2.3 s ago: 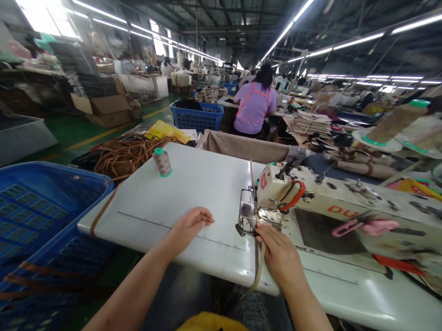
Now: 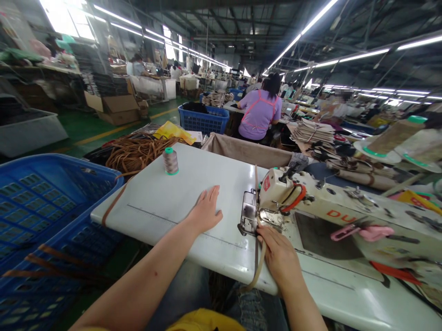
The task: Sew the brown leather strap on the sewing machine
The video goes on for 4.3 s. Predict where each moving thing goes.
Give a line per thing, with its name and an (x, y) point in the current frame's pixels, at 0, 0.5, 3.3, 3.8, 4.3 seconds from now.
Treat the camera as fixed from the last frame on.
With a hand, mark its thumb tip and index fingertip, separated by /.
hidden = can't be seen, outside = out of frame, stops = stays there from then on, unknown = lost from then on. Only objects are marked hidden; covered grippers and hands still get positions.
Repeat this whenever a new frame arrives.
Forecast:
left hand: (217, 210)/(218, 187) (216, 213)/(221, 191) (98, 240)/(97, 235) (96, 238)/(93, 238) (145, 225)/(134, 213)

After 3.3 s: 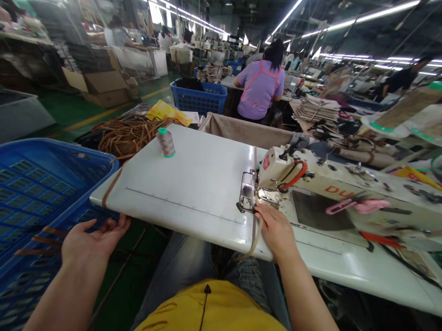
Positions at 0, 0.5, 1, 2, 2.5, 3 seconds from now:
left hand: (100, 221)/(99, 217) (97, 220)/(94, 220) (144, 206)/(131, 195) (190, 193)/(193, 186) (228, 216)/(236, 213) (254, 235)/(253, 219)

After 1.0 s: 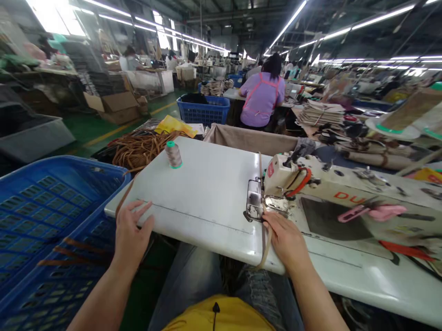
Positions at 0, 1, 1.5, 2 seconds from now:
left hand: (154, 216)/(143, 206) (198, 202)/(201, 196) (236, 226)/(244, 222) (263, 245)/(261, 229)

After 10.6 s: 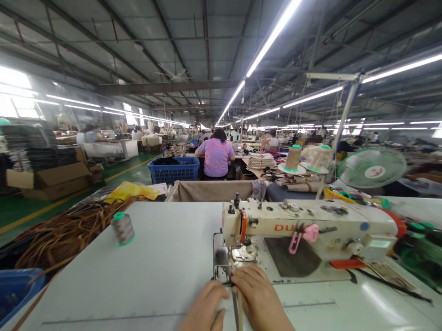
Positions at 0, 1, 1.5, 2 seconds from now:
left hand: (220, 315)/(230, 303) (232, 284)/(238, 274) (227, 286)/(238, 274) (222, 287)/(236, 277)
right hand: (237, 284)/(229, 280) (241, 286)/(233, 278) (304, 300)/(296, 274) (367, 324)/(378, 304)

